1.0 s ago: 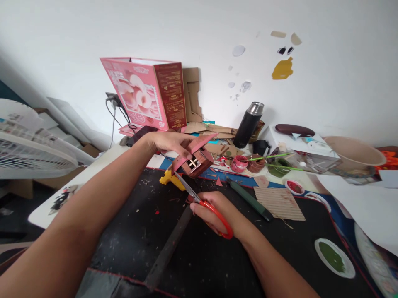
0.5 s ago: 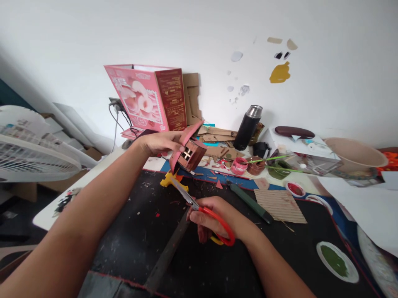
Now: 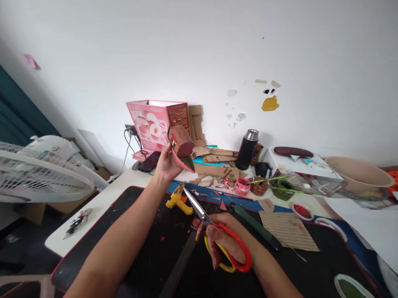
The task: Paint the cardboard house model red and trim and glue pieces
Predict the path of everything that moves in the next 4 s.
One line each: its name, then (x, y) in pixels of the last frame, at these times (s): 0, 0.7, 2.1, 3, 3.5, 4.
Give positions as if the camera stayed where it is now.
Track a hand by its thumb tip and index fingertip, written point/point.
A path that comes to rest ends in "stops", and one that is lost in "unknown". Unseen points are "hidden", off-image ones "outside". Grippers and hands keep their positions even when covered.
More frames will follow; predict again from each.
red cardboard house model: (180, 144) (181, 147) (209, 167) (218, 182) (223, 182) (212, 182)
scissors with red and yellow handles: (213, 231) (225, 217) (245, 202) (249, 200) (247, 197) (235, 191)
left hand: (172, 141)/(180, 140) (172, 143)/(181, 146) (211, 178)/(200, 151) (219, 192)/(213, 162) (214, 189)/(228, 166) (194, 172)/(209, 159)
right hand: (205, 225)/(193, 242) (221, 199)/(204, 210) (241, 182)/(234, 193) (246, 184)/(237, 193) (244, 183)/(236, 193) (223, 178)/(223, 185)

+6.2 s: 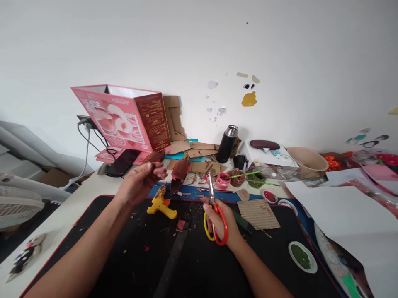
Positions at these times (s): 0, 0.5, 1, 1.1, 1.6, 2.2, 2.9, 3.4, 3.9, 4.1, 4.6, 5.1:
scissors with red and yellow handles: (213, 211) (213, 212) (211, 211) (210, 212) (210, 224) (204, 225) (201, 228) stops
left hand: (154, 161)/(159, 166) (175, 188)/(173, 188) (174, 190)/(172, 192) (173, 189)/(171, 192) (177, 186)/(172, 190) (204, 167)/(201, 169) (211, 168)/(207, 168) (209, 168)/(205, 168) (209, 170)/(206, 170) stops
right hand: (203, 203)/(201, 204) (203, 202)/(200, 204) (198, 202)/(198, 204) (195, 205)/(198, 207) (198, 225)/(206, 214) (202, 226)/(204, 214) (202, 232)/(201, 213) (201, 235)/(200, 216) stops

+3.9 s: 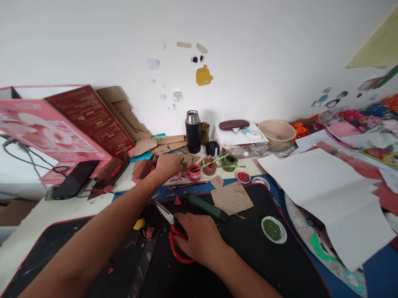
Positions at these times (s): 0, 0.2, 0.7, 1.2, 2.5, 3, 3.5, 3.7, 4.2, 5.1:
scissors with red and yellow handles: (176, 228) (176, 228) (175, 228) (176, 228) (174, 231) (175, 230) (179, 232) (181, 234) (185, 235) (185, 235)
left hand: (181, 165)/(178, 165) (180, 165)/(178, 165) (185, 165)/(177, 164) (183, 166)/(177, 164) (183, 168)/(177, 167) (178, 164)/(175, 166) (167, 180)/(166, 181) (152, 194)/(152, 194) (138, 206)/(139, 206) (140, 204)/(141, 203)
right hand: (174, 238)/(173, 216) (174, 237)/(174, 216) (174, 237)/(174, 216) (174, 238)/(174, 216) (174, 238)/(174, 220) (173, 240)/(174, 218) (174, 245)/(177, 225) (171, 238)/(177, 223) (189, 152)/(193, 153) (196, 164)/(199, 162)

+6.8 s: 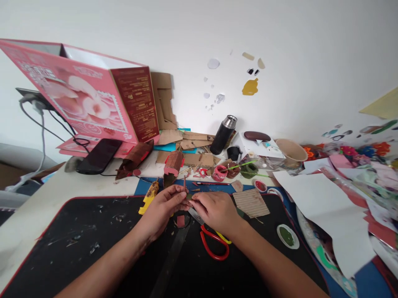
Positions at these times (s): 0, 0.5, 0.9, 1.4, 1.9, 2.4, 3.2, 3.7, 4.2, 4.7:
yellow hot glue gun: (149, 199) (149, 199) (149, 199) (149, 199) (149, 199) (149, 199) (149, 199) (151, 202) (163, 195) (180, 183)
small round cardboard piece: (185, 201) (189, 200) (192, 207) (172, 184) (148, 174) (139, 173) (145, 174) (146, 177) (136, 180) (171, 215)
thin reddish cardboard strip: (185, 183) (190, 188) (193, 199) (199, 209) (196, 211) (198, 211) hidden hidden hidden hidden
left hand: (190, 193)/(186, 192) (193, 195)/(187, 194) (199, 204)/(193, 201) (179, 184)/(174, 181) (150, 172)/(148, 170) (142, 173)/(137, 169) (147, 175)/(142, 169) (150, 179)/(144, 172) (141, 183)/(137, 178) (176, 214)/(182, 197)
right hand: (191, 201)/(191, 203) (197, 191)/(196, 193) (197, 193)/(196, 196) (199, 199)/(203, 205) (194, 202)/(202, 206) (196, 200)/(203, 202) (168, 232)/(178, 215) (155, 221)/(164, 202) (163, 208)/(163, 200) (184, 193)/(181, 193)

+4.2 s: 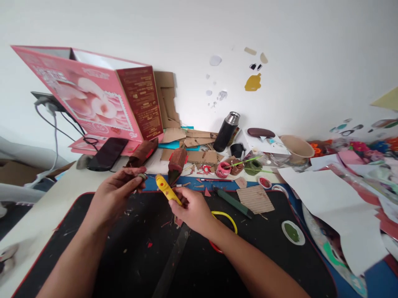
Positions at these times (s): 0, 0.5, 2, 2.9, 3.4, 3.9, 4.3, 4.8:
yellow hot glue gun: (168, 190) (185, 178) (199, 181) (198, 185) (201, 184) (208, 177) (212, 172) (213, 180)
small round cardboard piece: (142, 175) (176, 209) hidden hidden hidden hidden (172, 170) (177, 174)
left hand: (146, 178)/(143, 174) (181, 207)/(186, 192) (150, 174)/(149, 170) (160, 177)/(158, 177) (146, 180)/(145, 182) (169, 170)/(164, 165) (181, 171)/(173, 159) (173, 173)/(173, 173)
right hand: (168, 202)/(168, 195) (188, 188)/(185, 188) (197, 190)/(196, 198) (196, 193)/(195, 202) (199, 191)/(197, 201) (206, 182)/(200, 195) (211, 175)/(195, 182) (211, 182)/(198, 190)

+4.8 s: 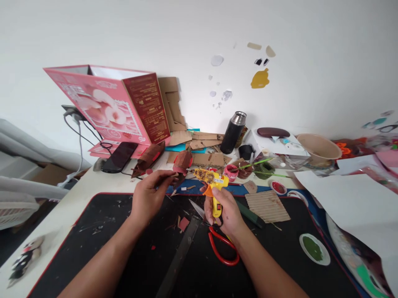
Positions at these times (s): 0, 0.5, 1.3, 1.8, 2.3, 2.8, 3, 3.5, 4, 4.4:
small round cardboard piece: (179, 176) (178, 177) (190, 187) (198, 194) (198, 199) (191, 187) (183, 177) (179, 175) (182, 176) (182, 176)
left hand: (175, 176)/(176, 176) (172, 178)/(175, 177) (189, 200)/(198, 191) (196, 192)/(197, 192) (202, 201)/(193, 203) (194, 187)/(185, 192) (187, 178)/(180, 185) (183, 176)/(176, 182) (186, 178)/(180, 183) (186, 178)/(180, 183)
right hand: (213, 186)/(201, 194) (210, 189)/(200, 197) (201, 192)/(203, 202) (199, 192)/(204, 206) (199, 193)/(199, 202) (205, 188)/(202, 195) (206, 190)/(201, 198) (203, 192)/(198, 205) (203, 192)/(203, 212) (200, 193)/(204, 218)

